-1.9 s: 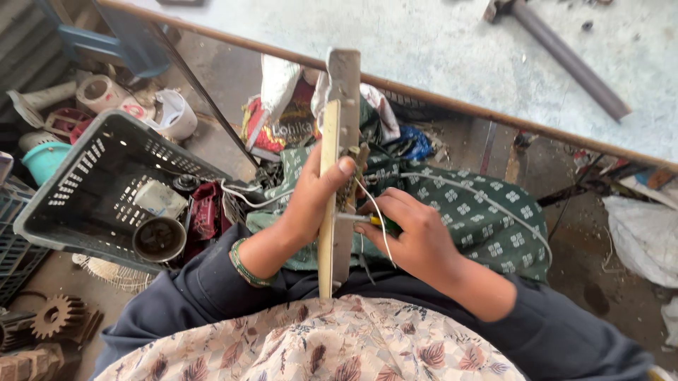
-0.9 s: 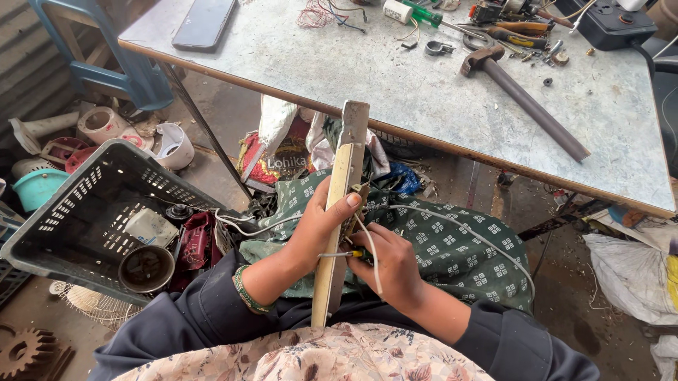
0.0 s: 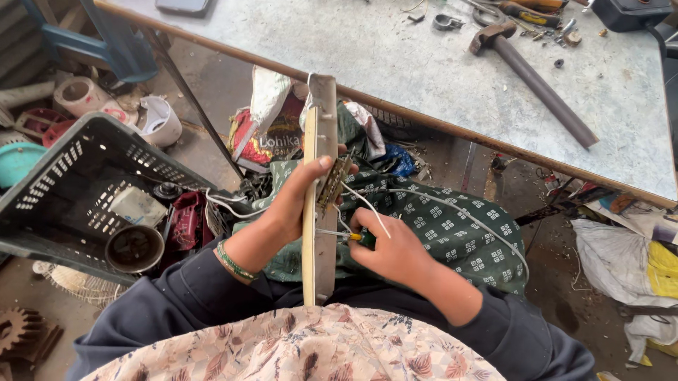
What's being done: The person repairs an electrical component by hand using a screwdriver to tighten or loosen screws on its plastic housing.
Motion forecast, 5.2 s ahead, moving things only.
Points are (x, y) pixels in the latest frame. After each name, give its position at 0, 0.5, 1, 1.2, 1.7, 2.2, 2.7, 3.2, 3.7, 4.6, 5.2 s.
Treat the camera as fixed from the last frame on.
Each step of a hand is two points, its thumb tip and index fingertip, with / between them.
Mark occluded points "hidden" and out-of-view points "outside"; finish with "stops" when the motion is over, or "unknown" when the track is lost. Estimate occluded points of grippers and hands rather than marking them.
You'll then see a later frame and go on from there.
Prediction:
long cream plastic housing: (321, 190) (314, 183) (325, 177) (319, 183) (320, 187) (322, 188) (327, 189) (329, 178) (338, 182) (329, 183) (334, 192)
small green and yellow screwdriver: (355, 237) (458, 128) (374, 191) (400, 202) (399, 239) (360, 244) (361, 245) (371, 239) (368, 242) (368, 237) (359, 247)
push-button switch assembly with wires: (334, 182) (327, 176) (342, 191) (362, 199) (359, 238) stops
left hand: (325, 163)/(343, 149) (317, 153)/(339, 150) (332, 168)/(347, 154) (324, 164)/(343, 154) (311, 156)/(347, 155) (321, 165)/(348, 155) (324, 167)/(349, 156) (324, 170)/(343, 169) (339, 175)/(350, 170) (344, 177)/(338, 168) (362, 196)/(343, 175)
right hand: (354, 242)/(359, 228) (440, 129)/(458, 116) (358, 199)/(358, 202) (380, 208)/(379, 211) (396, 264)/(396, 234) (374, 254)/(354, 237) (369, 255)/(356, 232) (381, 250)/(364, 234) (378, 251)/(362, 236) (379, 254)/(353, 229) (372, 268)/(346, 246)

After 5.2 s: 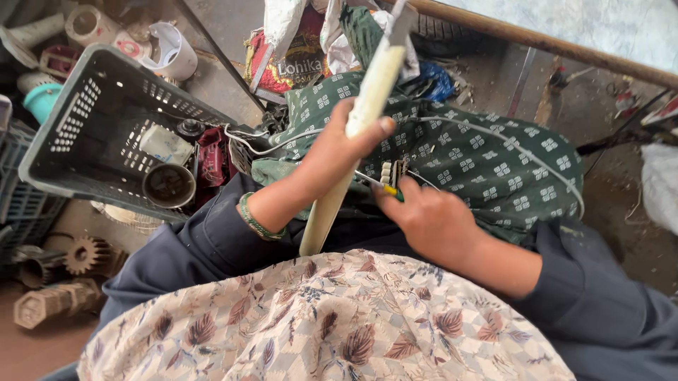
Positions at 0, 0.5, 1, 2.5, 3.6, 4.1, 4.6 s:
long cream plastic housing: (358, 129) (372, 128) (356, 124) (354, 129) (346, 104) (353, 105) (347, 108)
small green and yellow screwdriver: (390, 190) (397, 197) (395, 190) (396, 184) (403, 177) stops
left hand: (391, 131)/(367, 107) (386, 138)/(387, 107) (382, 125)/(371, 103) (378, 121)/(367, 94) (347, 94)/(359, 81) (360, 102)/(370, 85) (348, 97)/(362, 86)
right hand: (405, 213)/(375, 190) (405, 209)/(379, 187) (395, 199)/(386, 169) (408, 199)/(397, 170) (425, 183)/(400, 168) (417, 191)/(400, 171) (426, 186)/(401, 171)

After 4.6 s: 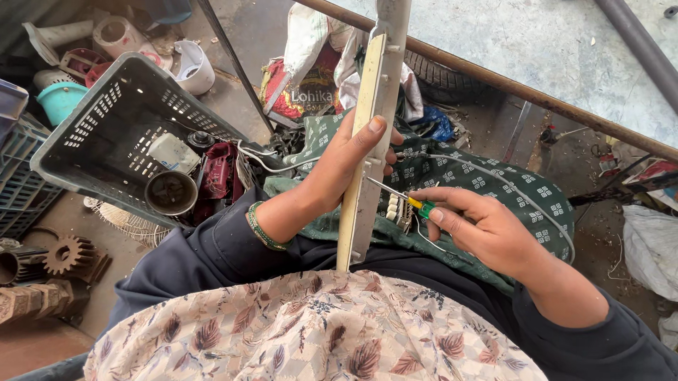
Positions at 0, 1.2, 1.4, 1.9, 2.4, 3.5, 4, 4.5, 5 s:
long cream plastic housing: (371, 132) (371, 137) (370, 137) (369, 144) (369, 145) (377, 158) (369, 154) (366, 156) (371, 160)
small green and yellow screwdriver: (416, 203) (413, 205) (412, 204) (415, 201) (416, 204) (433, 211) (426, 208) (422, 210) (409, 213)
left hand: (376, 122)/(385, 114) (381, 130)/(386, 120) (381, 132)/(385, 119) (387, 139)/(381, 120) (389, 144)/(380, 119) (393, 149)/(390, 135) (386, 147)/(380, 132) (383, 145)/(377, 132) (388, 152)/(381, 135)
right hand: (436, 213)/(413, 196) (427, 218)/(413, 196) (427, 217)/(411, 194) (425, 220)/(411, 195) (424, 223)/(424, 199) (438, 228)/(444, 204) (435, 228)/(439, 199) (426, 228)/(433, 200) (423, 231)/(414, 202)

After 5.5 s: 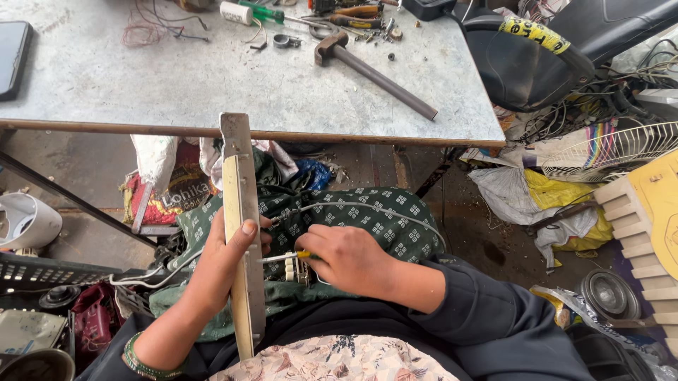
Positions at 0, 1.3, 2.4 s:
long cream plastic housing: (244, 237) (194, 196) (258, 209)
left hand: (251, 224)/(249, 208) (213, 210)/(207, 184) (229, 199)/(259, 189)
right hand: (306, 261)/(303, 243) (315, 274)/(296, 265) (291, 275)/(280, 239)

